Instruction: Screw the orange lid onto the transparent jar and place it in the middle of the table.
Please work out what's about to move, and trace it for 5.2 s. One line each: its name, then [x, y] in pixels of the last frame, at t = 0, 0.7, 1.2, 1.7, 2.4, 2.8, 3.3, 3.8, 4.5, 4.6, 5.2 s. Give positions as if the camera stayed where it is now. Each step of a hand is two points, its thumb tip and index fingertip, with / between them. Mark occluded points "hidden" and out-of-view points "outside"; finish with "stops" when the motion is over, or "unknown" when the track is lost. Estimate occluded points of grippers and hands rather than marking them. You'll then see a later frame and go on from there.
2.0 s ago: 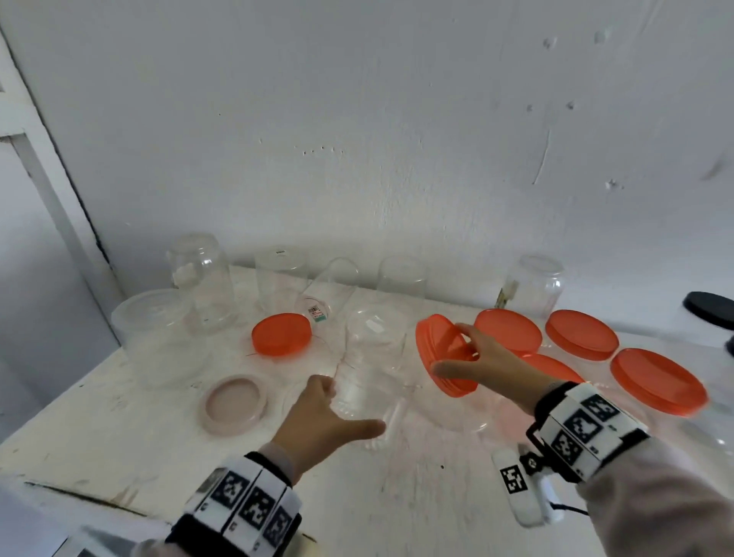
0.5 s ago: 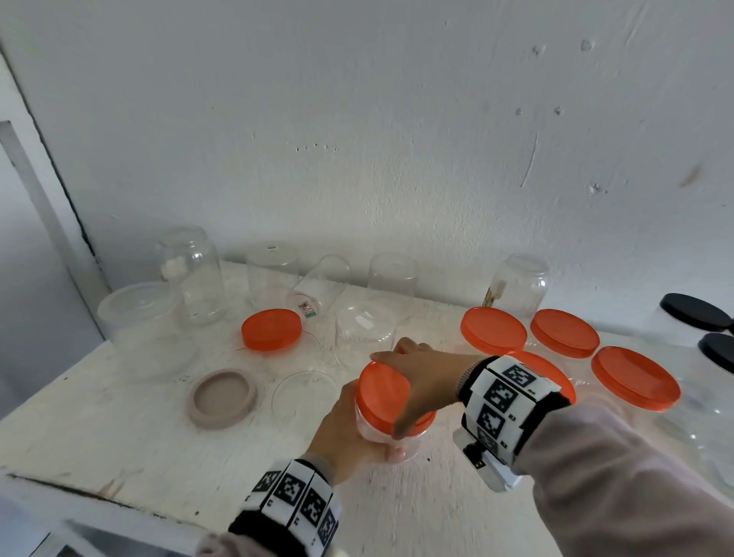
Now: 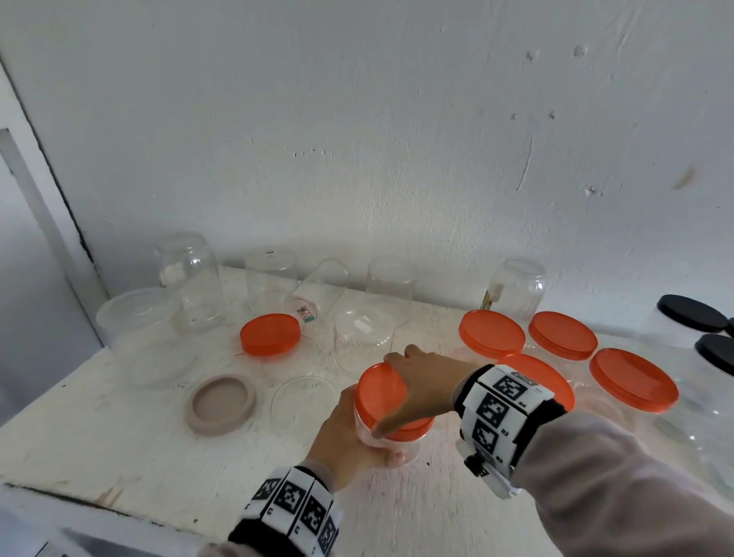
right hand: [371, 439]/[379, 359] [362, 433]/[373, 362] [372, 434]/[360, 366] [382, 449]/[360, 365] [373, 444]/[370, 364] [356, 418]/[390, 368] [357, 424]/[379, 363] [363, 424]/[378, 362] [385, 448]/[364, 367] [369, 439]/[372, 365] [364, 431]/[376, 362]

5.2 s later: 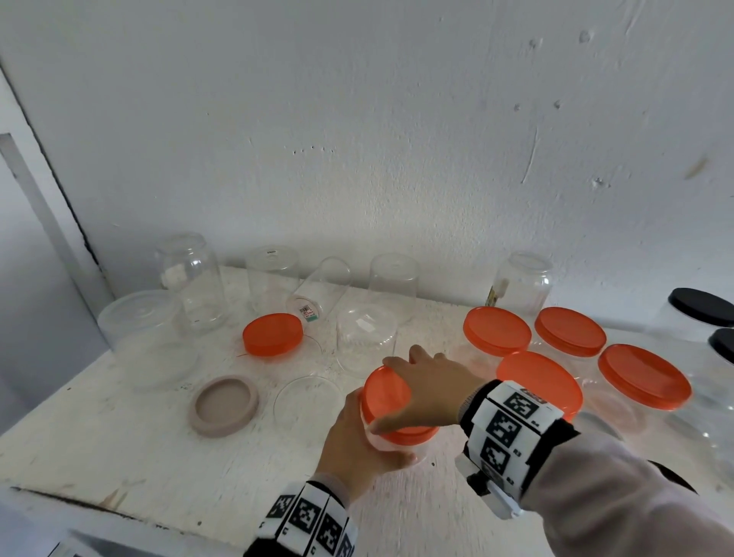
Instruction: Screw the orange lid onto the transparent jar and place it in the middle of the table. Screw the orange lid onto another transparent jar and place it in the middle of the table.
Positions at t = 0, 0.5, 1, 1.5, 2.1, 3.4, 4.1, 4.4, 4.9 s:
orange lid: [399, 405] [398, 406] [396, 403] [396, 405] [355, 396] [405, 315] stops
short transparent jar: [397, 448] [396, 447] [393, 446] [393, 446] [349, 441] [402, 344] stops
orange lid: [272, 334] [272, 334] [272, 334] [272, 334] [272, 334] [272, 334] [287, 331] [288, 333] [315, 329]
short transparent jar: [367, 338] [367, 338] [367, 338] [367, 338] [367, 338] [470, 319] [414, 373] [411, 387] [400, 389]
left hand: [421, 456]/[373, 384] [421, 454]/[373, 383] [421, 456]/[375, 386] [415, 457]/[373, 383] [348, 438]/[337, 379] [376, 343]/[350, 302] [301, 332]/[270, 316] [303, 336]/[264, 319] [334, 327]/[295, 311]
right hand: [366, 432]/[379, 362] [375, 436]/[375, 359] [368, 426]/[384, 356] [372, 407]/[382, 356] [355, 356]/[370, 300] [461, 353]/[500, 268] [414, 410]/[431, 324] [409, 415]/[424, 347] [399, 414]/[417, 365]

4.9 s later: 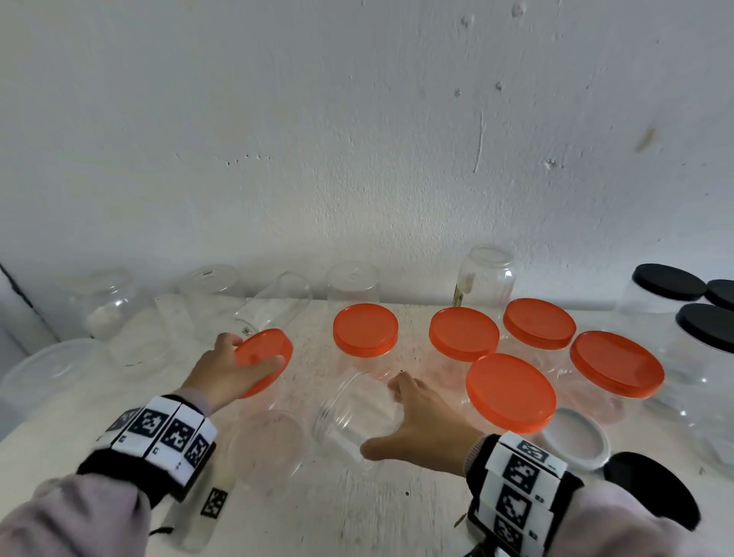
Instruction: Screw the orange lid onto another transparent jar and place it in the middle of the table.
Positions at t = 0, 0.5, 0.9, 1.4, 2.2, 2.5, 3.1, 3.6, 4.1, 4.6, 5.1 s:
orange lid: [262, 362] [327, 397] [372, 432] [374, 439] [364, 445] [364, 447] stops
short transparent jar: [361, 418] [367, 443] [374, 477] [377, 483] [367, 486] [366, 487] [368, 492] stops
left hand: [283, 357]/[243, 341] [351, 405]/[310, 356] [391, 462]/[351, 375] [396, 474]/[342, 367] [377, 493]/[340, 410] stops
right hand: [359, 451]/[380, 386] [369, 490]/[383, 396] [375, 495]/[379, 402] [377, 497]/[385, 401] [358, 487]/[329, 391] [371, 486]/[324, 400] [329, 484]/[348, 391] [333, 477]/[345, 388] [333, 487]/[345, 385] [344, 486]/[341, 383] [355, 493]/[333, 390]

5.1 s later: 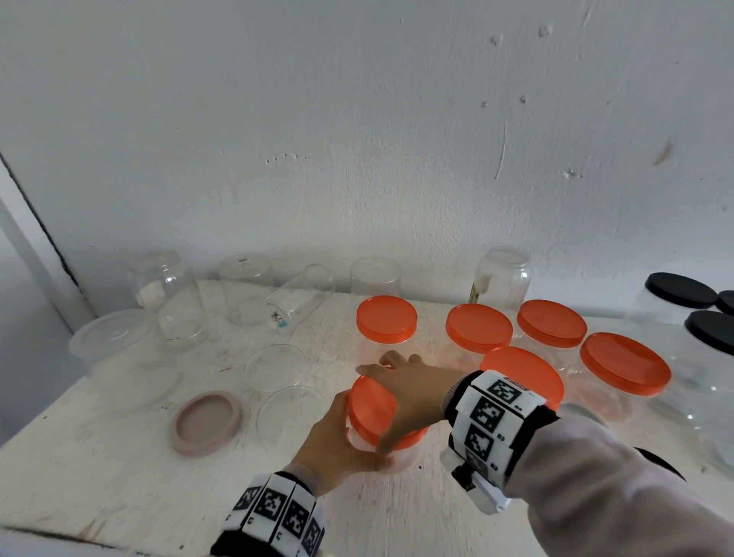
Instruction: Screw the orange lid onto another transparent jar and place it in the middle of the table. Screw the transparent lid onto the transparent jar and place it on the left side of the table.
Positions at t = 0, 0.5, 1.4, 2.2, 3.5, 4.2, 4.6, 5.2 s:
orange lid: [387, 410] [385, 406] [342, 358] [335, 319] [351, 315] stops
short transparent jar: [387, 455] [386, 454] [345, 399] [337, 356] [346, 345] stops
tall transparent jar: [375, 279] [375, 279] [375, 279] [373, 276] [368, 325] [367, 391] [370, 413] [374, 432]
transparent lid: [291, 417] [291, 417] [291, 417] [291, 417] [295, 412] [310, 350] [352, 346] [377, 385]
left hand: [397, 460]/[362, 387] [401, 460]/[364, 387] [355, 405]/[325, 353] [349, 352]/[319, 314] [329, 443]/[313, 385] [333, 324]/[305, 313] [382, 358]/[340, 311] [411, 411]/[373, 335]
right hand: [375, 456]/[356, 368] [360, 440]/[363, 362] [373, 305]/[385, 280] [362, 290]/[380, 250] [373, 345]/[399, 291] [379, 430]/[388, 383] [376, 470]/[388, 385] [369, 454]/[379, 370]

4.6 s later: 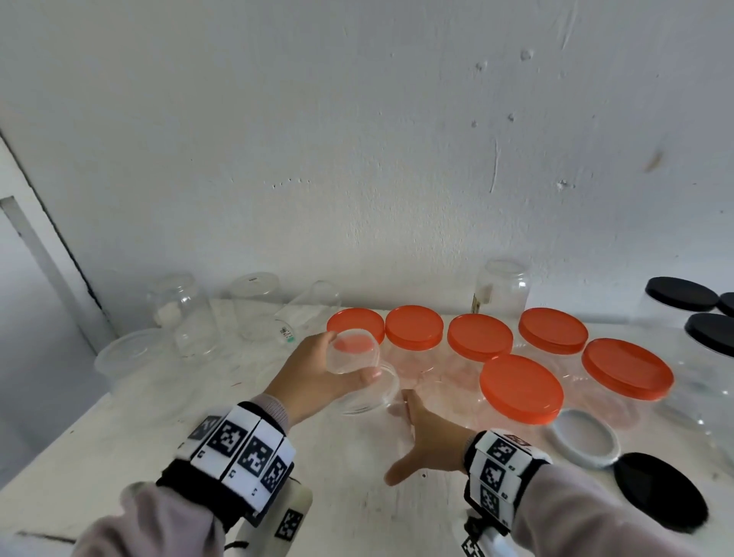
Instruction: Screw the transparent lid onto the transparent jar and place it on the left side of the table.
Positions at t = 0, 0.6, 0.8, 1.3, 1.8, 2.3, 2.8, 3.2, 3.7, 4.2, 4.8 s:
tall transparent jar: [374, 423] [378, 440] [377, 442] [365, 440] [362, 441] [365, 441] [364, 440] [364, 439] [361, 393] [386, 361] [397, 344]
transparent lid: [352, 357] [377, 394] [376, 396] [365, 397] [363, 403] [363, 402] [363, 401] [363, 399] [363, 358] [383, 329] [401, 317]
left hand: [380, 367]/[342, 324] [410, 418]/[374, 346] [406, 424]/[368, 350] [377, 462]/[352, 373] [375, 454]/[354, 378] [377, 452]/[354, 377] [379, 451]/[355, 377] [381, 449]/[352, 378] [339, 412]/[316, 354] [321, 385]/[276, 357] [260, 338]/[234, 304]
right hand: [379, 478]/[391, 395] [371, 461]/[382, 380] [373, 461]/[382, 382] [364, 439]/[358, 347] [365, 447]/[333, 374] [351, 448]/[331, 367] [361, 444]/[333, 370] [346, 437]/[337, 363] [344, 388]/[348, 331] [364, 348]/[378, 306] [371, 346]/[371, 307]

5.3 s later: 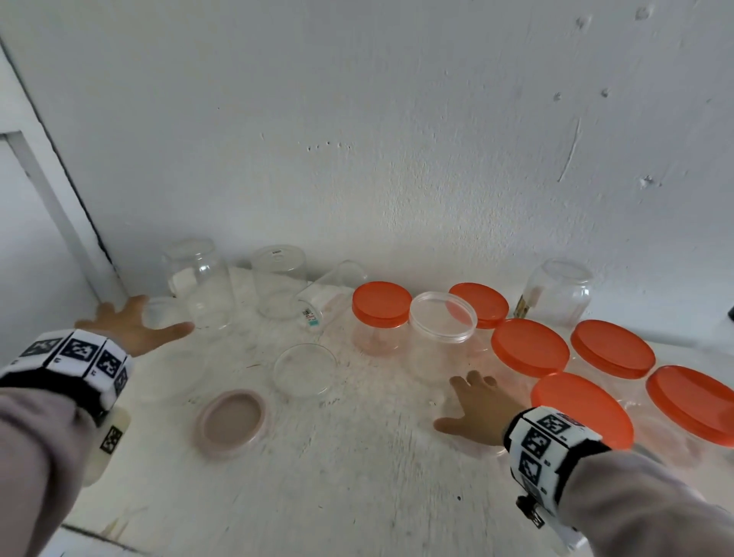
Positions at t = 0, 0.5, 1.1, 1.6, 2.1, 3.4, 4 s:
wide transparent jar: [155, 353] [151, 335] [336, 351] [402, 397] [426, 415] [431, 452] [431, 451]
wide transparent lid: [473, 425] [469, 425] [473, 418] [504, 402] [502, 383] [442, 414] [442, 413]
left hand: [197, 326]/[147, 303] [203, 310]/[164, 274] [330, 364]/[290, 322] [401, 432]/[373, 400] [432, 482]/[388, 396] [447, 472]/[411, 382] [446, 471]/[409, 381]
right hand: [433, 423]/[449, 384] [449, 457]/[456, 385] [436, 435]/[452, 362] [468, 417]/[484, 345] [466, 412]/[470, 319] [417, 458]/[397, 363] [407, 443]/[416, 360]

